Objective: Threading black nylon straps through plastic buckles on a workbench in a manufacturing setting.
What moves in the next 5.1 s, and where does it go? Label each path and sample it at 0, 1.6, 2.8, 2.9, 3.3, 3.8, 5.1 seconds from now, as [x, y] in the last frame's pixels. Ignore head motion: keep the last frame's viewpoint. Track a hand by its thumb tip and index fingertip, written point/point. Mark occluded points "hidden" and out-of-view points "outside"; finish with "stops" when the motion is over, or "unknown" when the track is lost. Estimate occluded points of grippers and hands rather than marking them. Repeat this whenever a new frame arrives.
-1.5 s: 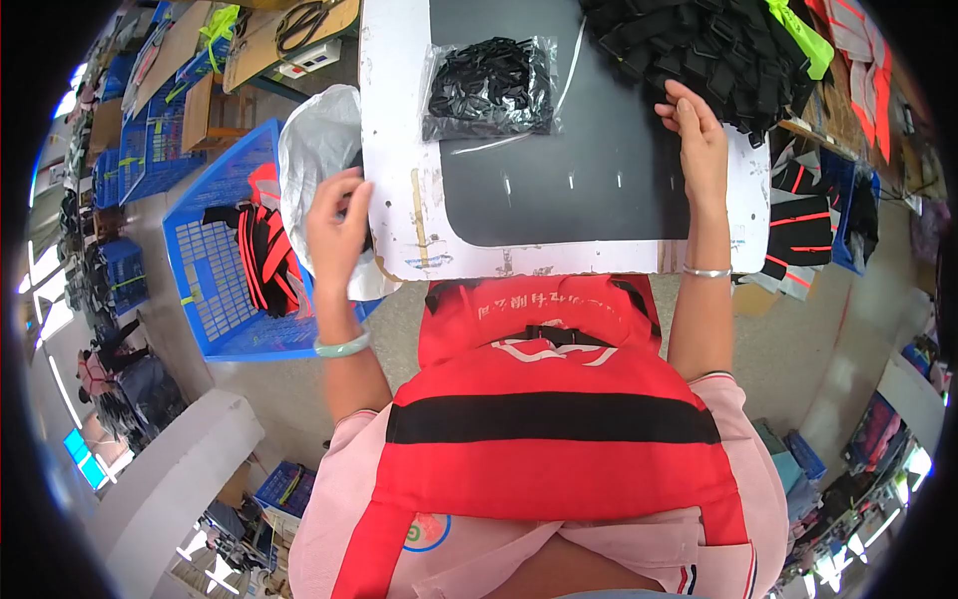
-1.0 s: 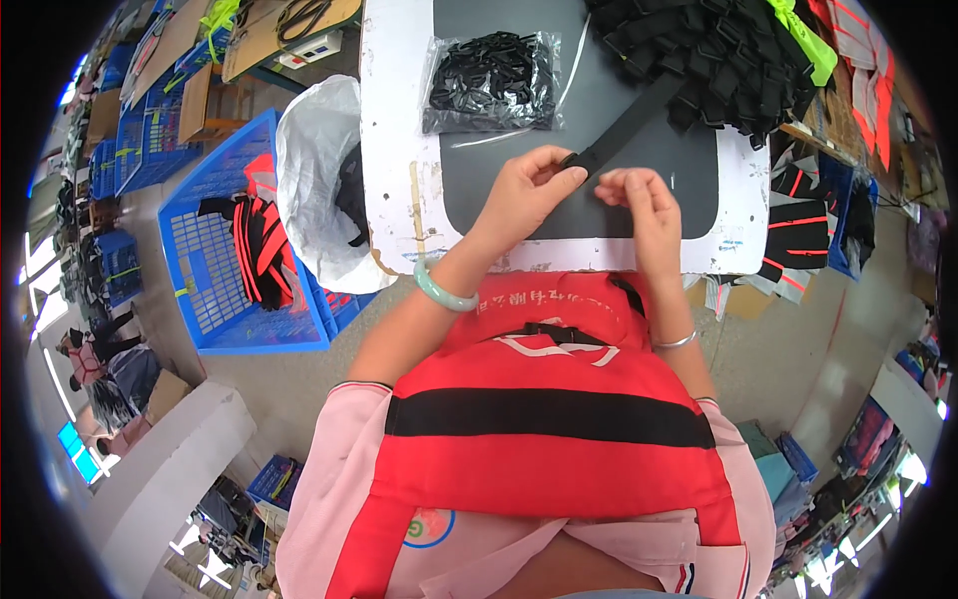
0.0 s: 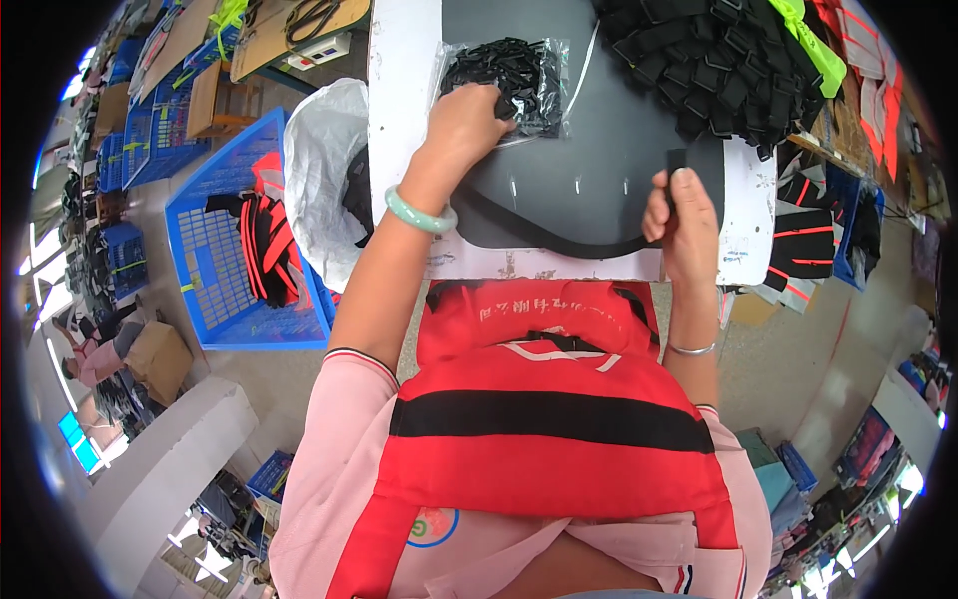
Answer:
black nylon strap: [557, 244] [540, 278] [540, 276] [542, 274] [551, 278] [572, 277] [549, 229]
left hand: [504, 122]/[491, 108] [561, 221]/[557, 201] [560, 202]/[555, 201] [552, 195]/[546, 199] [504, 168]/[564, 162] [584, 228]/[575, 167] [577, 246]/[565, 220]
right hand: [683, 173]/[657, 181] [582, 212]/[588, 211] [560, 211]/[571, 188] [566, 217]/[575, 196] [556, 194]/[550, 210] [591, 192]/[567, 189] [583, 219]/[586, 215]

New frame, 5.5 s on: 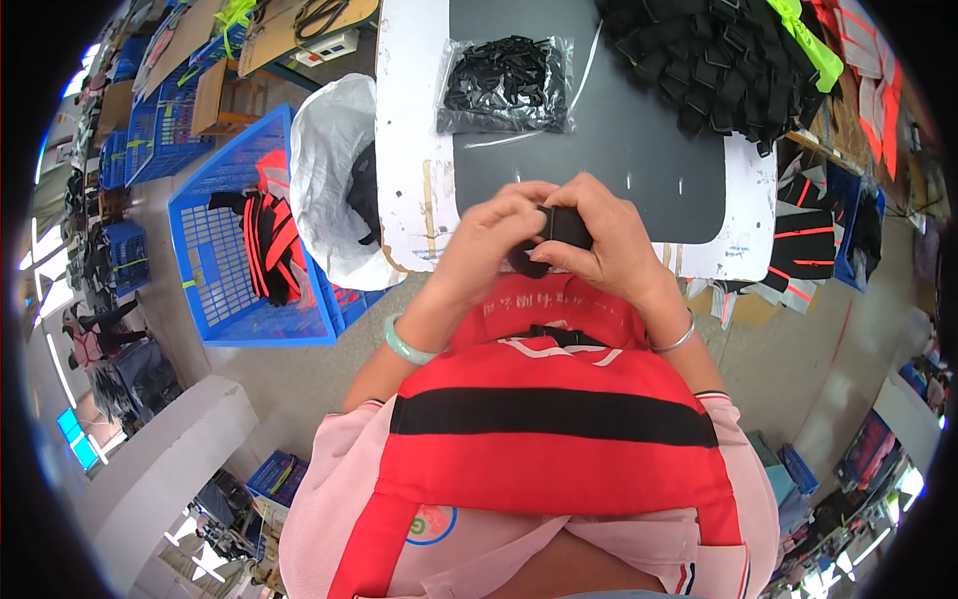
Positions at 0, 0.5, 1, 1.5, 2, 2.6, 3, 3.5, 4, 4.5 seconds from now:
black nylon strap: [557, 232] [323, 202] hidden hidden hidden hidden hidden hidden hidden hidden
black nylon strap: hidden hidden hidden hidden [646, 106] [582, 169] [550, 225] [542, 226] [538, 240] [540, 259]
small black plastic buckle: hidden hidden hidden hidden hidden hidden hidden hidden [534, 122] [555, 156]
left hand: [532, 214]/[541, 224] [200, 219]/[213, 214] [457, 158]/[449, 154] [541, 196]/[533, 189] [578, 172]/[577, 167] [430, 190]/[428, 186] [494, 103]/[477, 91] [520, 99]/[506, 84] [529, 109]/[523, 110] [551, 161]/[545, 158]
right hand: [539, 246]/[558, 201] [698, 96]/[696, 79] [690, 101]/[694, 80] [685, 97]/[710, 87] [624, 146]/[634, 149] [799, 170]/[788, 176] [654, 169]/[638, 181] [602, 172]/[601, 177] [583, 159]/[586, 163] [566, 175]/[577, 180]

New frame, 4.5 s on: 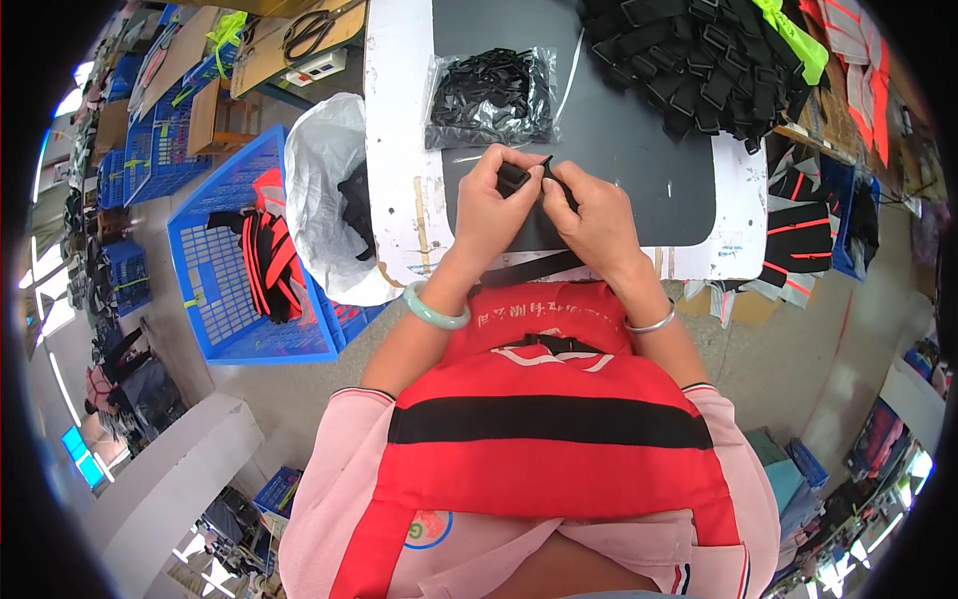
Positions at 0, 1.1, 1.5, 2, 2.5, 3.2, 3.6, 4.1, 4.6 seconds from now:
black nylon strap: [530, 270] [527, 265] [533, 269] [546, 263] [547, 263] [570, 279] [575, 279] [556, 228] [588, 198]
small black plastic buckle: [540, 166] [543, 206] [553, 218] hidden hidden hidden hidden hidden hidden
left hand: [536, 171]/[531, 169] [539, 218]/[525, 206] [551, 236]/[538, 222] [560, 219]/[553, 215] [554, 213]/[544, 209] [568, 254]/[573, 165] [594, 271]/[568, 152] [572, 241]/[560, 208] [531, 236]/[527, 201]
right hand: [552, 185]/[563, 189] [560, 224]/[570, 222] [569, 232]/[575, 233] [568, 213]/[579, 217] [567, 227]/[573, 218] [564, 223]/[565, 247] [576, 218]/[569, 233] [590, 194]/[564, 201] [783, 180]/[767, 169]

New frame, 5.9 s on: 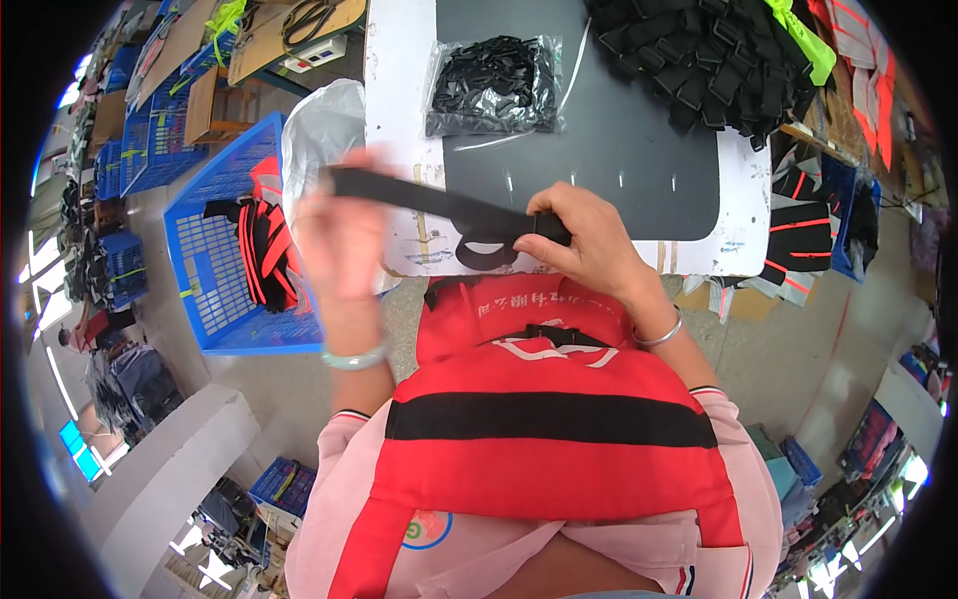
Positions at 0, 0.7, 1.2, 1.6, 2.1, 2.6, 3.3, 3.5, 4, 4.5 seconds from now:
black nylon strap: hidden hidden hidden [627, 131] [537, 177] [535, 193] [520, 257] [526, 271] stops
left hand: [315, 188]/[340, 173] [371, 184]/[361, 177] [513, 159]/[515, 156] [576, 195]/[572, 188] [344, 165]/[353, 159] [499, 86]/[492, 67] [528, 169]/[533, 161] [518, 165]/[531, 156] [532, 176]/[539, 165] [551, 190]/[554, 189]
right hand: [527, 244]/[544, 210] [670, 98]/[683, 78] [664, 100]/[646, 90] [625, 171]/[599, 165] [773, 174]/[754, 168] [618, 176]/[606, 195] [561, 176]/[568, 172] [556, 178]/[559, 178] [555, 192]/[566, 195] [576, 188]/[575, 176]

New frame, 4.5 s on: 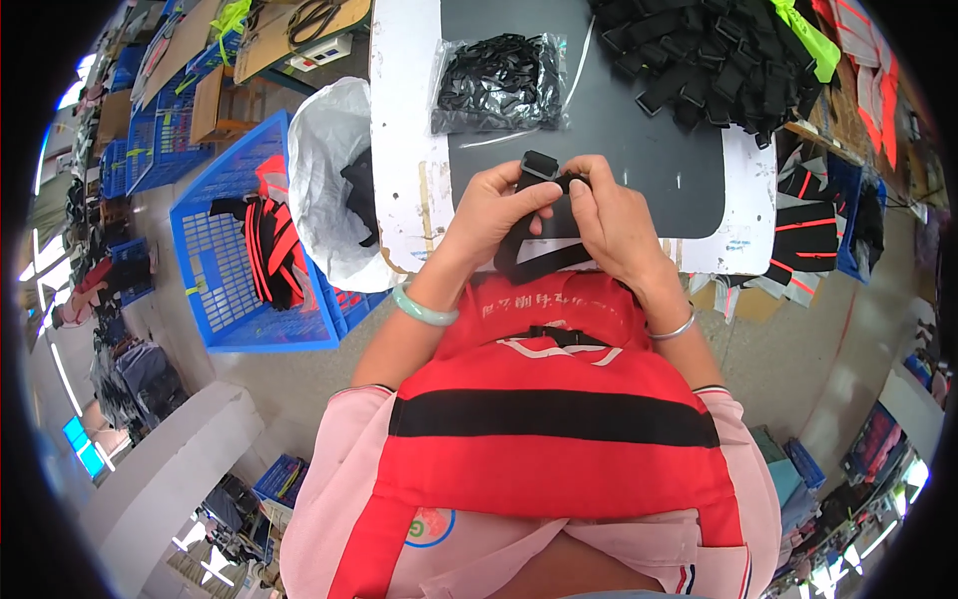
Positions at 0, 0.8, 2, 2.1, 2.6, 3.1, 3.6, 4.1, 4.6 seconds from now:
black nylon strap: [533, 268] [554, 265] [558, 263] [564, 261] [598, 200] [557, 228] [566, 259] [473, 217] [347, 239]
left hand: [552, 187]/[556, 186] [497, 184]/[523, 230] [557, 195]/[551, 200] [569, 230]/[564, 200] [538, 229]/[535, 192] [556, 245]/[555, 204] [558, 214]/[542, 214] [274, 191]/[289, 186] [313, 177]/[312, 173]
right hand: [578, 185]/[577, 172] [583, 210]/[578, 223] [586, 194]/[565, 191] [583, 208]/[566, 201] [803, 186]/[792, 173] [583, 220]/[597, 221] [544, 231]/[558, 197] [564, 238]/[568, 219] [643, 116]/[626, 107]

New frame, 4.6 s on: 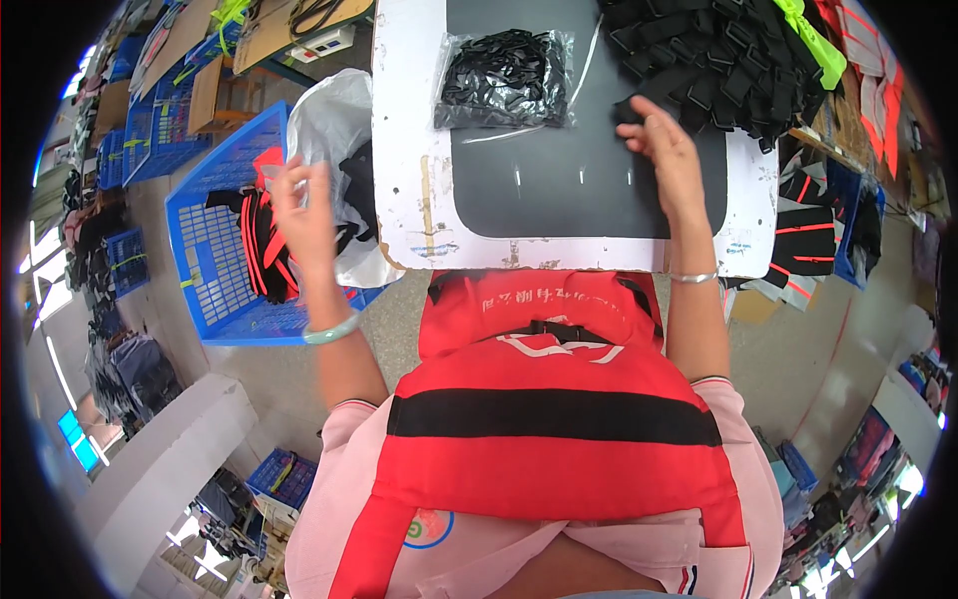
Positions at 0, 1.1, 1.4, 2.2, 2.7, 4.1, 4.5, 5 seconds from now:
black nylon strap: [636, 105] [544, 236] [539, 209] [527, 228] [537, 258] [564, 265] [566, 262] [575, 258]
left hand: [314, 168]/[313, 164] [408, 109]/[415, 114] [495, 81]/[483, 70] [541, 159]/[549, 156] [551, 184]/[558, 178] [534, 202]/[553, 227] [537, 196]/[545, 224] [550, 262]/[551, 292]
right hand: [650, 117]/[632, 106] [747, 173]/[725, 170] [658, 170]/[636, 185] [570, 165]/[582, 164] [569, 199]/[570, 187] [598, 205]/[601, 223] [606, 198]/[609, 217] [600, 240]/[590, 249]

